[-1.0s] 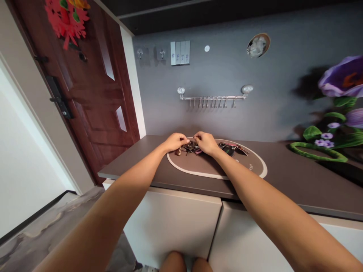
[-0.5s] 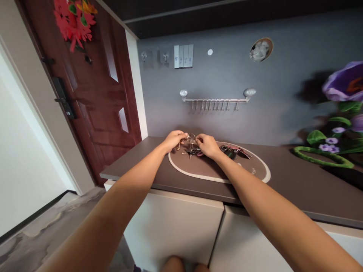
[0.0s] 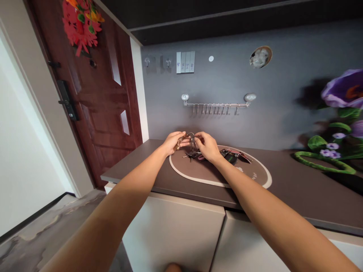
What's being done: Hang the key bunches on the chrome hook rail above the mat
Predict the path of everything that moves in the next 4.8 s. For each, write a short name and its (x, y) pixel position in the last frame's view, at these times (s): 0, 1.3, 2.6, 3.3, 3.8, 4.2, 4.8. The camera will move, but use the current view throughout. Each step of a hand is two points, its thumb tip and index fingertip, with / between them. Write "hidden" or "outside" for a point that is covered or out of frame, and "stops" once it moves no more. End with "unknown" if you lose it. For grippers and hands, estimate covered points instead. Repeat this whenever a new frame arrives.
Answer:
key bunch with brown fob: (189, 141) (191, 145) (190, 145) (192, 121) (190, 121) (190, 121) (190, 124)
left hand: (187, 132)/(186, 135) (190, 138)/(189, 141) (191, 133)/(191, 135) (182, 132)/(185, 136) (183, 132)/(186, 136) (184, 134)/(187, 138) (188, 139)/(190, 141)
right hand: (196, 139)/(194, 136) (198, 136)/(196, 139) (195, 135)/(196, 137) (197, 114)/(197, 114) (195, 115)/(195, 115) (194, 117)/(194, 119) (199, 129)/(198, 126)

